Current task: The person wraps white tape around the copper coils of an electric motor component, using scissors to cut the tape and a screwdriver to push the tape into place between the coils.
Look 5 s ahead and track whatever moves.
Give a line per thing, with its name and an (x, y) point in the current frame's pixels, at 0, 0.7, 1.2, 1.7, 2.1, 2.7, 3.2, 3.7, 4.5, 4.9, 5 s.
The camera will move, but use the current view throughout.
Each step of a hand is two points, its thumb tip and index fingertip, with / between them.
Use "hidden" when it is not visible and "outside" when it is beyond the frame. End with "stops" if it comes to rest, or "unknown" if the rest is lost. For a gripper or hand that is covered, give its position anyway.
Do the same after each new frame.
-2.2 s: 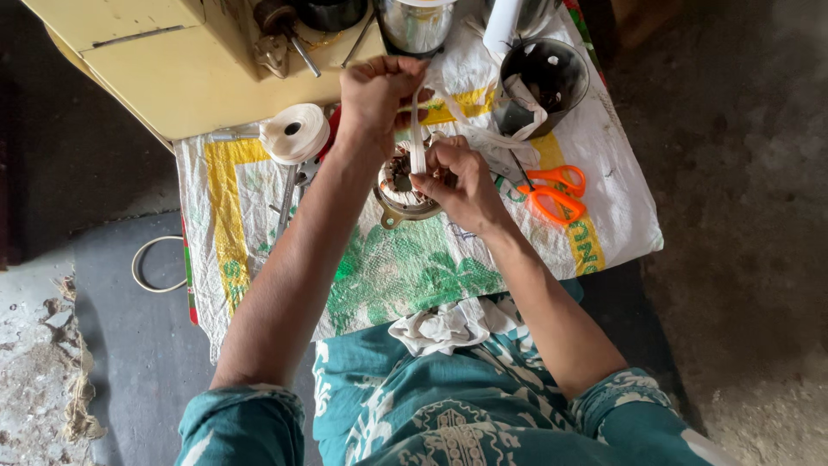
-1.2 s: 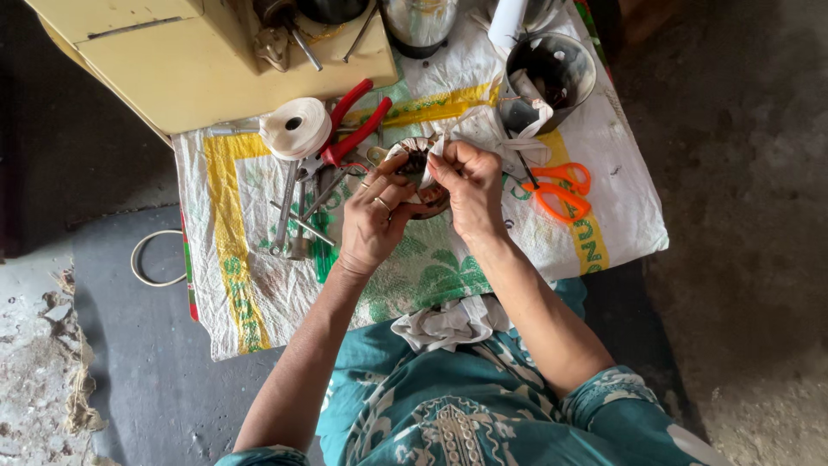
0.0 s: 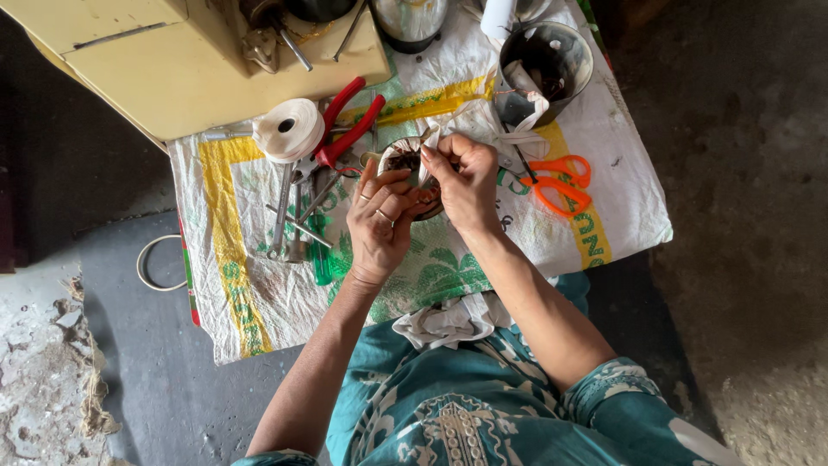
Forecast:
strip of white cloth tape: (428, 150) (431, 151) (431, 158) (427, 158) (421, 155) (408, 151) (411, 142) (500, 202) (476, 182) (472, 156) (472, 157)
left hand: (415, 203)/(415, 195) (419, 201)/(411, 188) (427, 189)/(419, 184) (421, 184)/(415, 186) (421, 178)/(408, 187) (403, 126)/(402, 132) (405, 102)/(406, 108) (602, 287)/(633, 260) (400, 190)/(401, 179) (409, 194)/(406, 176) (424, 205)/(407, 178)
right hand: (423, 150)/(428, 166) (427, 167)/(437, 174) (427, 169)/(436, 172) (421, 202)/(436, 180) (420, 197)/(429, 177) (412, 189)/(413, 171) (410, 181)/(417, 176) (417, 175)/(420, 174) (415, 167)/(422, 162) stops

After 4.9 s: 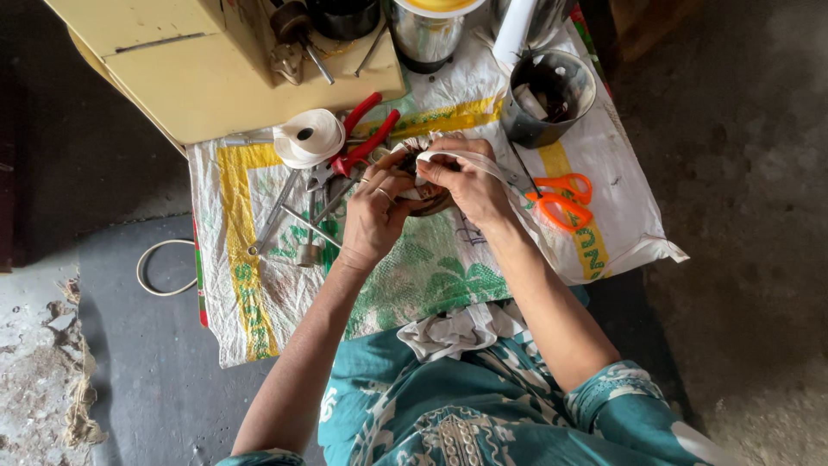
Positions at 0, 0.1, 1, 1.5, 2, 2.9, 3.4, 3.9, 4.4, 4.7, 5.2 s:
strip of white cloth tape: (476, 163) (477, 163) (481, 172) (488, 199) (477, 244) (454, 245) (476, 252) (476, 254) (480, 257) (480, 257) (484, 262)
left hand: (414, 199)/(412, 180) (429, 210)/(413, 182) (429, 204)/(414, 184) (419, 201)/(419, 187) (414, 198)/(414, 189) (414, 196)/(414, 189) (422, 204)/(417, 184) stops
right hand: (418, 169)/(423, 170) (417, 170)/(422, 172) (423, 189)/(427, 187) (443, 211)/(441, 209) (448, 284)/(446, 278) (424, 194)/(428, 217) (433, 198)/(443, 215) (435, 202)/(441, 216) stops

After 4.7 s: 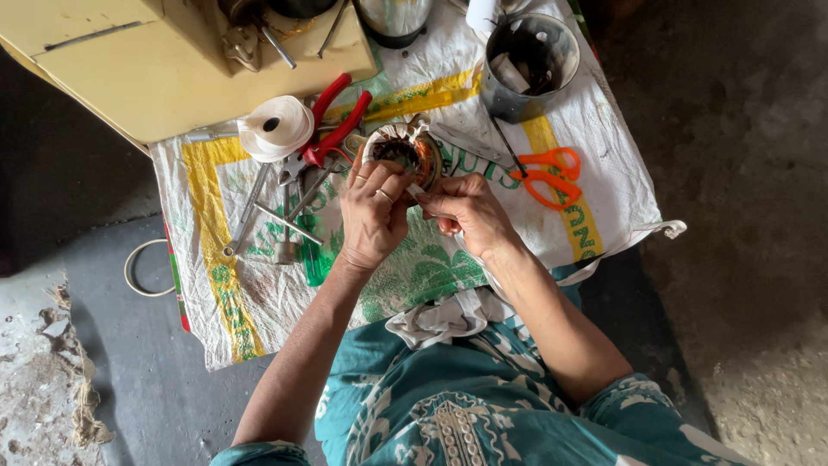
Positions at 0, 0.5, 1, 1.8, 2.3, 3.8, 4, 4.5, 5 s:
strip of white cloth tape: (471, 251) (476, 256) (454, 245) (396, 167) (430, 237) (428, 258) (426, 261) (466, 301) (474, 275)
left hand: (403, 194)/(410, 178) (408, 198)/(410, 179) (400, 189)/(407, 178) (400, 194)/(404, 185) (394, 188)/(398, 188) (398, 182)/(400, 182) (397, 184)/(401, 181) (389, 184)/(389, 186) (390, 184)/(391, 184)
right hand: (424, 198)/(428, 211) (427, 196)/(432, 209) (415, 199)/(421, 217) (402, 148)/(414, 159) (456, 337)/(471, 316) (452, 237)/(447, 233) (441, 226)/(437, 224) (525, 100)/(518, 91) (472, 100)/(458, 109)

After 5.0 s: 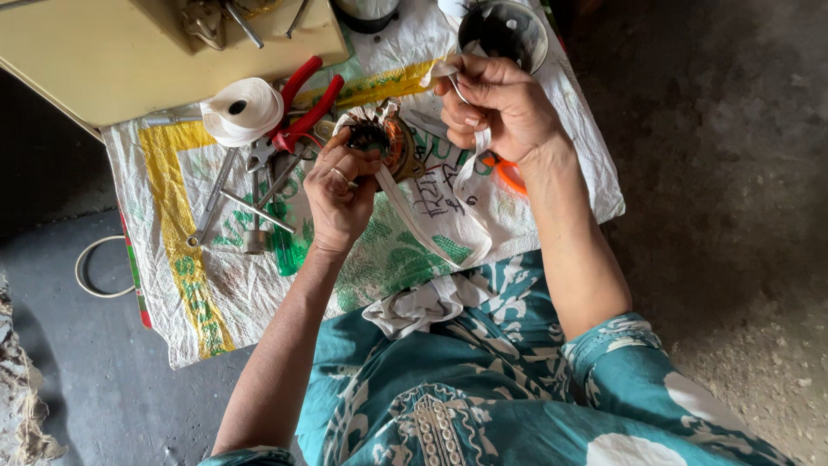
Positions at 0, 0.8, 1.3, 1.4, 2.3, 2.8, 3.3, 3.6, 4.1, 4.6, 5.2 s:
strip of white cloth tape: (455, 259) (455, 229) (460, 169) (479, 171) (406, 189) (393, 198) (430, 218) (426, 173) (409, 232) (431, 257) (427, 256)
left hand: (369, 168)/(371, 168) (371, 163)/(373, 165) (376, 166)/(377, 167) (379, 169)/(379, 169) (379, 174)/(381, 167) (376, 174)/(378, 174) (382, 176)/(379, 174) (385, 176)/(378, 174) (378, 172)/(377, 171) (381, 176)/(379, 174) (374, 170)/(375, 172)
right hand: (453, 81)/(439, 91) (451, 140)/(453, 144) (515, 64)/(499, 65) (518, 95)/(505, 94) (417, 191)/(410, 182) (390, 222)/(414, 224) (464, 266)/(466, 250) (468, 178)/(463, 162) (434, 257)/(435, 246) (453, 224)/(458, 219) (435, 184)/(436, 178)

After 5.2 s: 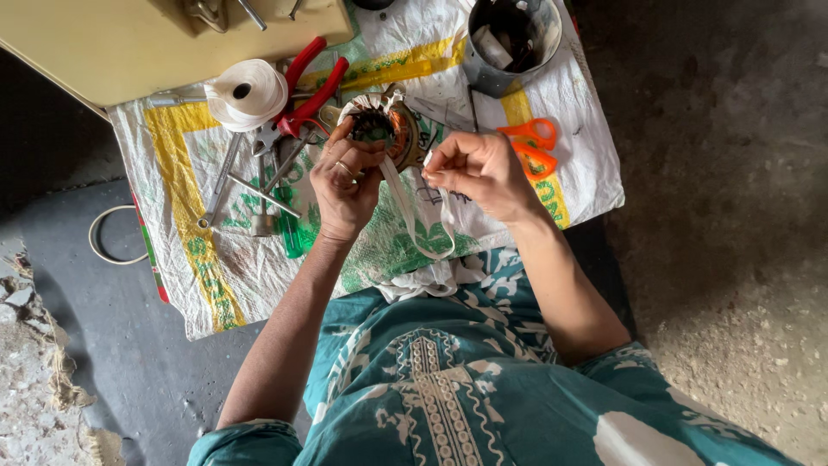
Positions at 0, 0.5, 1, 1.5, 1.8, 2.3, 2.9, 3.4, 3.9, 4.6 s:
strip of white cloth tape: (424, 249) (444, 241) (431, 239) (429, 232) (435, 231) (428, 223) (420, 224) (420, 220) (410, 208) (418, 188)
right hand: (435, 177)/(436, 170) (510, 181)/(503, 176) (452, 150)/(443, 136) (475, 195)/(478, 190) (481, 197)/(482, 176) (466, 190)/(460, 184) (461, 191)/(451, 170) (467, 194)/(456, 174) (468, 209)/(453, 190) (436, 181)/(437, 177)

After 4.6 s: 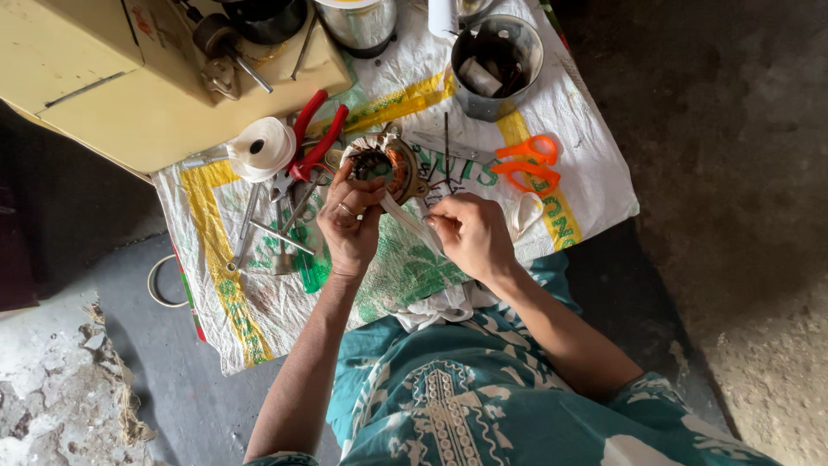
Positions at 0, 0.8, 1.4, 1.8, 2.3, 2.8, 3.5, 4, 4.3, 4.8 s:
motor stator with copper coils: (380, 168) (371, 161) (363, 159) (365, 161) (375, 170) (374, 170) (373, 176) (374, 169) stops
strip of white cloth tape: (414, 225) (387, 198) (371, 193) (368, 194) (386, 208) (390, 215) (391, 216) (396, 214) (396, 213) (375, 203)
left hand: (378, 196)/(379, 196) (366, 183)/(359, 185) (357, 175)/(344, 180) (358, 177)/(345, 181) (372, 196)/(372, 195) (374, 200)/(373, 201) (376, 202)/(373, 199) (383, 197)/(382, 196) (377, 191)/(376, 192) (369, 187)/(358, 187)
right hand: (432, 217)/(433, 213) (415, 208)/(422, 212) (398, 205)/(405, 208) (390, 208)/(398, 209) (410, 217)/(411, 222) (410, 221)/(404, 210) (415, 221)/(408, 213) (420, 218)/(417, 220) (417, 222)/(414, 222) (399, 207)/(401, 212)

